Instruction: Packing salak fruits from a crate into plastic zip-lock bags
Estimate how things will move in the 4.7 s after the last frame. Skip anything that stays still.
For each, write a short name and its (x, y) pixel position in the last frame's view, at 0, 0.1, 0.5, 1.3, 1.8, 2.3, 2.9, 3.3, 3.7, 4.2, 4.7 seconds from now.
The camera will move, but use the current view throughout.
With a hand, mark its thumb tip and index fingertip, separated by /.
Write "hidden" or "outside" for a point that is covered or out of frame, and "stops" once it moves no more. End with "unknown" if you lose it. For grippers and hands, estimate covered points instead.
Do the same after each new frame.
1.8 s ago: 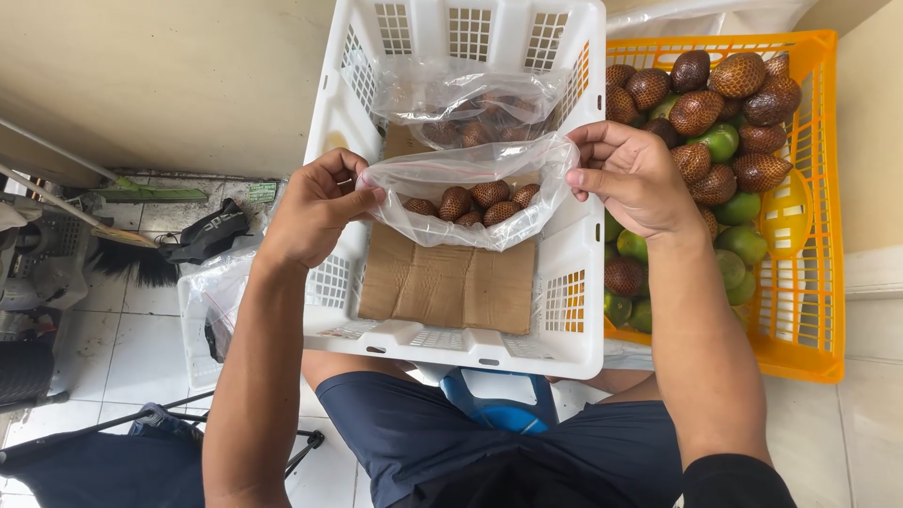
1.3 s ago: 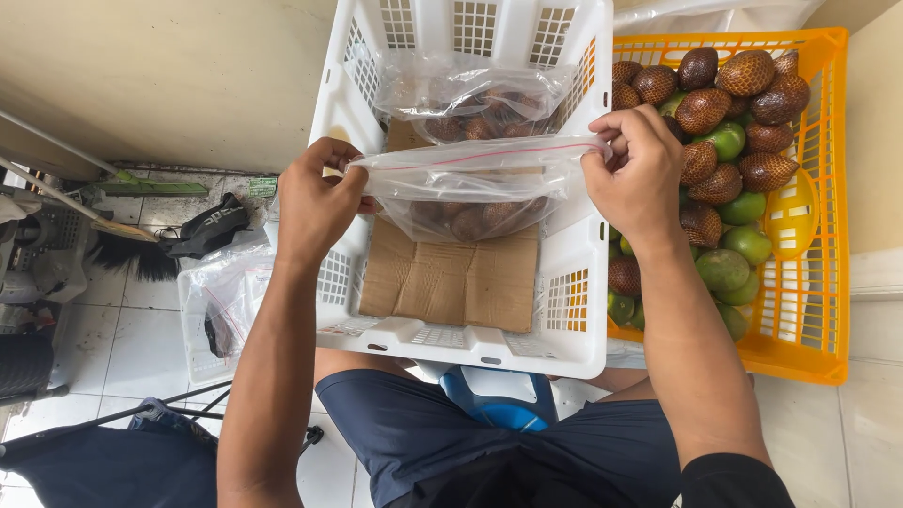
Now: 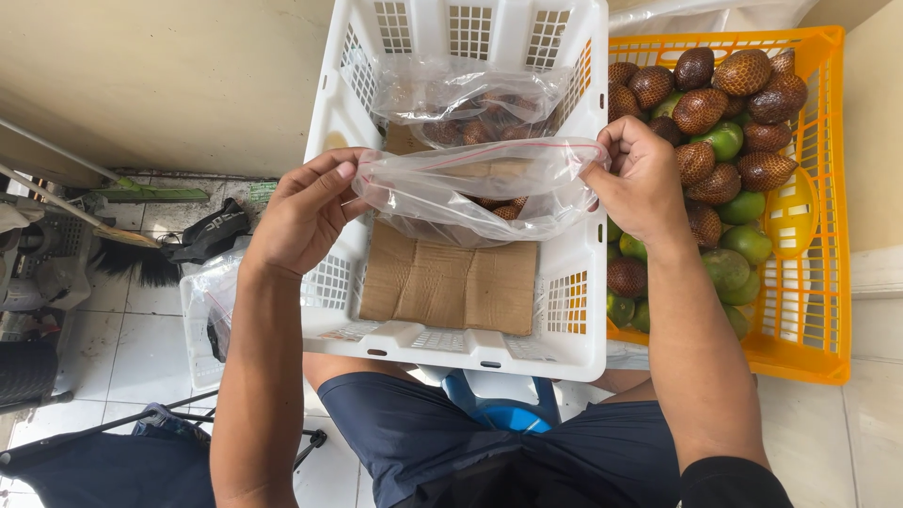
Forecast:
clear zip-lock bag of salak fruits: (477, 192) (479, 188) (476, 184) (476, 190) (464, 184) (484, 193) (468, 201) (461, 212) (453, 207) (465, 210) (478, 205)
left hand: (347, 167)/(372, 155) (365, 187)/(380, 163) (369, 183)/(355, 179) (361, 169)/(373, 149) (336, 158)/(334, 151) (371, 222)/(370, 195) (356, 214)/(346, 194) (380, 209)/(381, 194) (369, 188)/(367, 173) (383, 195)/(376, 178) (377, 189)/(368, 176)
right hand: (581, 158)/(598, 152) (575, 155)/(589, 153) (604, 173)/(585, 153) (597, 150)/(586, 127) (595, 166)/(597, 130) (629, 148)/(627, 141) (596, 166)/(579, 163) (558, 198)/(542, 190) (547, 216)/(535, 192) (551, 209)/(542, 187) (597, 192)/(579, 168)

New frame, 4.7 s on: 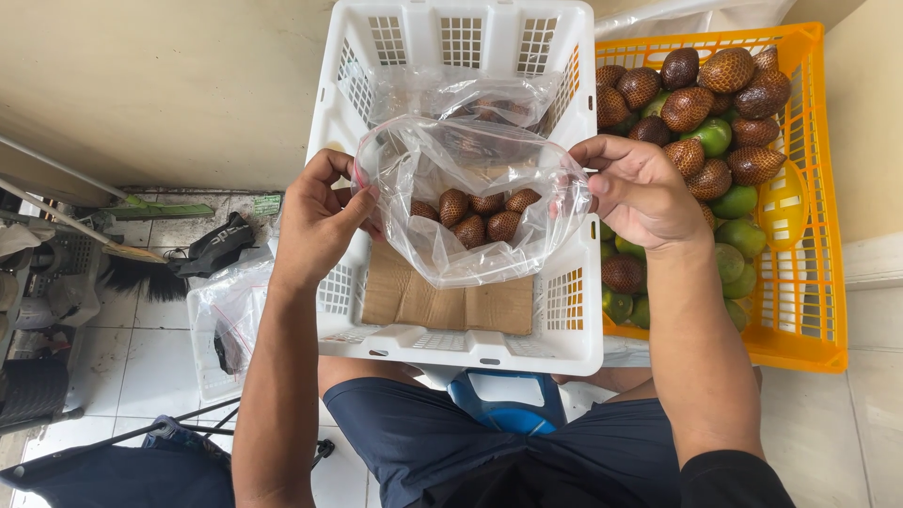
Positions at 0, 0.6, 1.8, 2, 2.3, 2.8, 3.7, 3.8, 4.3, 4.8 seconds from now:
clear zip-lock bag of salak fruits: (473, 203) (471, 199) (460, 202) (453, 214) (463, 218) (465, 223) (461, 220) (461, 216) (467, 203) (467, 207)
left hand: (375, 192)/(366, 179) (381, 199)/(367, 181) (264, 163)/(287, 168) (294, 184)/(293, 186) (239, 167)/(277, 170) (222, 179)/(272, 157) (279, 169)/(259, 155) (298, 169)/(263, 139) (294, 154)/(304, 141) (293, 169)/(302, 156)
right hand: (586, 186)/(569, 164) (570, 197)/(566, 161) (675, 114)/(646, 93) (623, 138)/(627, 139) (695, 155)/(660, 139) (734, 132)/(687, 129) (675, 124)/(702, 117) (671, 116)/(705, 96) (669, 120)/(706, 86) (678, 129)/(731, 113)

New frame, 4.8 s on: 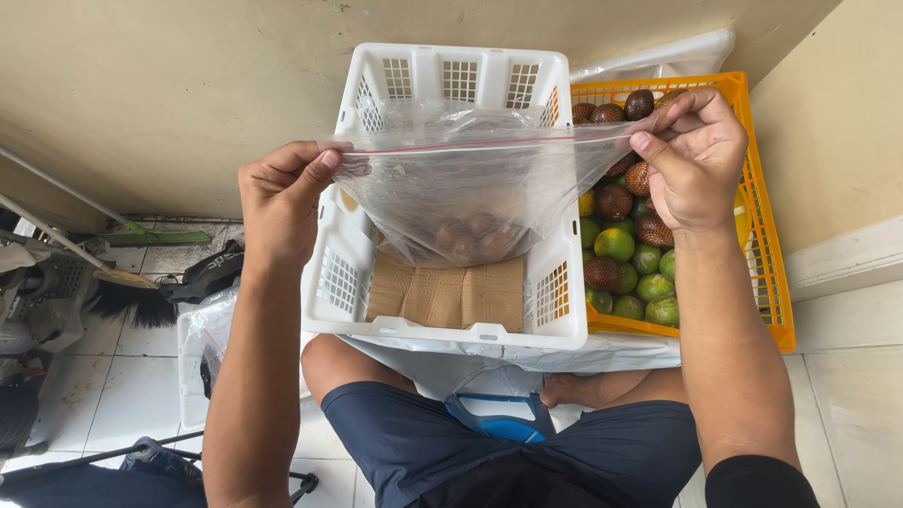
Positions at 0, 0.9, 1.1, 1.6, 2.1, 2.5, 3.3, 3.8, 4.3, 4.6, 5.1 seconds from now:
clear zip-lock bag of salak fruits: (473, 192) (470, 199) (470, 199) (469, 201) (468, 201) (468, 203) (468, 203) (468, 204) (456, 168) (448, 194) (440, 223)
left hand: (335, 155)/(342, 147) (333, 160)/(342, 147) (333, 161)/(342, 149) (334, 160)/(345, 149) (335, 163)/(345, 152) (341, 164)/(350, 154) (343, 168)/(348, 156) (419, 232)/(405, 180) (396, 154)/(393, 165) (424, 250)/(402, 230) (439, 262)/(420, 251)
right hand: (634, 135)/(671, 123) (645, 149)/(665, 119) (641, 147)/(667, 126) (623, 155)/(650, 117) (619, 162)/(645, 120) (605, 164)/(645, 128) (595, 165)/(622, 128) (539, 226)/(557, 160) (531, 135)/(532, 127) (494, 232)/(504, 146) (471, 245)/(474, 223)

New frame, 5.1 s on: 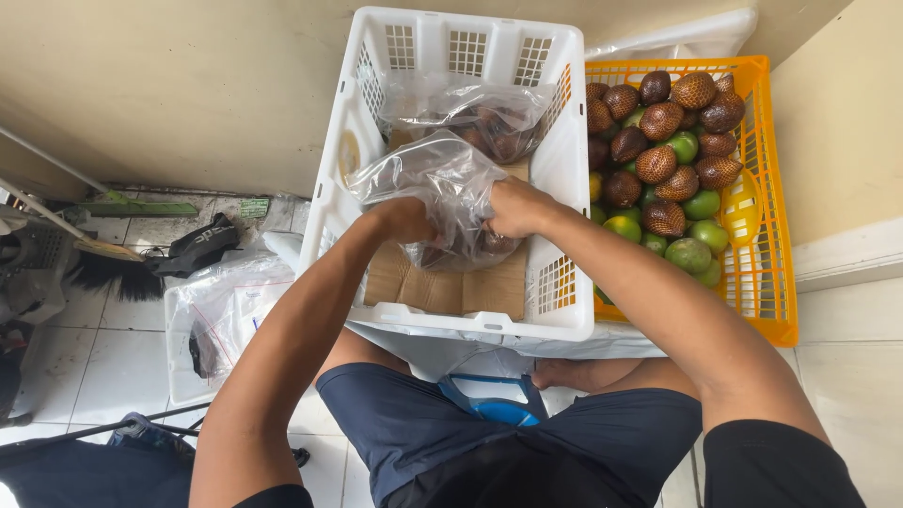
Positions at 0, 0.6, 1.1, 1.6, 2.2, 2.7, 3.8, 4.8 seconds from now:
clear zip-lock bag of salak fruits: (444, 200) (451, 122) (468, 95) (471, 86) (471, 77) (469, 73) (476, 97) (471, 102)
left hand: (441, 242)/(421, 230) (378, 102)/(383, 101) (401, 35)/(403, 53) (443, 180)/(450, 132) (467, 153)/(453, 113) (472, 158)/(465, 98) (460, 120)/(434, 114) (473, 144)/(458, 107)
right hand: (477, 225)/(481, 202) (534, 120)/(538, 108) (471, 225)/(428, 188) (485, 153)/(452, 151) (499, 200)/(477, 139) (489, 160)/(481, 90) (464, 127)/(497, 79) (449, 84)/(451, 24)

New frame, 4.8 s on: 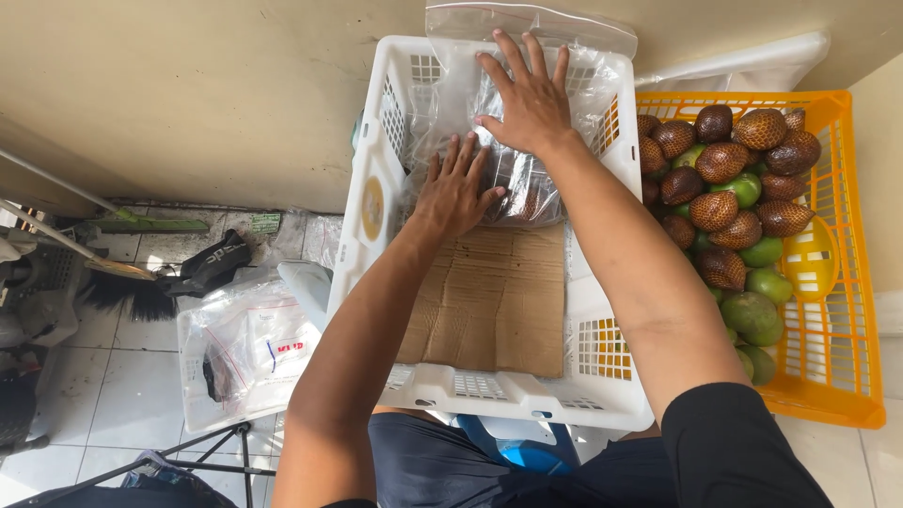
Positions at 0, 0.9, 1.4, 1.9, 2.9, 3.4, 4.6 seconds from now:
clear zip-lock bag of salak fruits: (501, 141) (515, 148) (511, 145) (505, 155) (495, 160) (501, 156) (528, 148)
left hand: (504, 188)/(486, 144) (489, 170)/(461, 123) (482, 169)/(451, 130) (486, 173)/(451, 134) (492, 255)/(508, 158) (502, 232)/(503, 160) (648, 233)/(649, 214)
right hand: (477, 122)/(480, 58) (502, 103)/(503, 70) (492, 155)/(503, 153) (487, 176)/(501, 110) (514, 227)/(505, 147) (560, 165)/(560, 152) (822, 201)/(862, 186)

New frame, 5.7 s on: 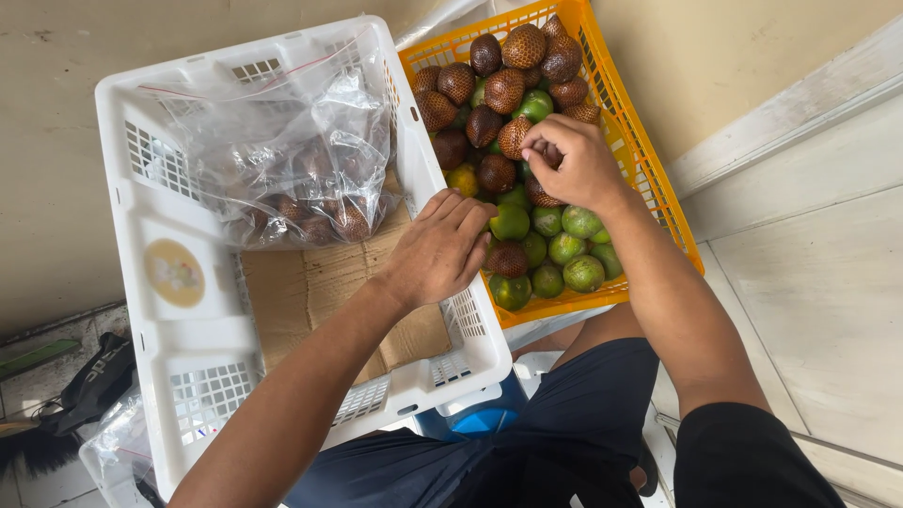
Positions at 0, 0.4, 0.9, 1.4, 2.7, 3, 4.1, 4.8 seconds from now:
brown salak fruit: (506, 261) (506, 261) (529, 202) (536, 163) (518, 186) (518, 186) hidden hidden
empty clear zip-lock bag: hidden hidden hidden hidden outside (490, 2) (647, 102) (558, 185)
left hand: (489, 234)/(490, 223) (483, 240)/(480, 237) (488, 237)/(483, 234) (484, 240)/(493, 218) (495, 241)/(504, 213) (493, 239)/(504, 208) (497, 253)/(496, 214) (455, 230)/(451, 197)
right hand: (528, 149)/(524, 149) (522, 289)/(491, 251) (527, 230)/(520, 185) (529, 182)/(521, 136) outside outside outside (661, 33)/(653, 39)

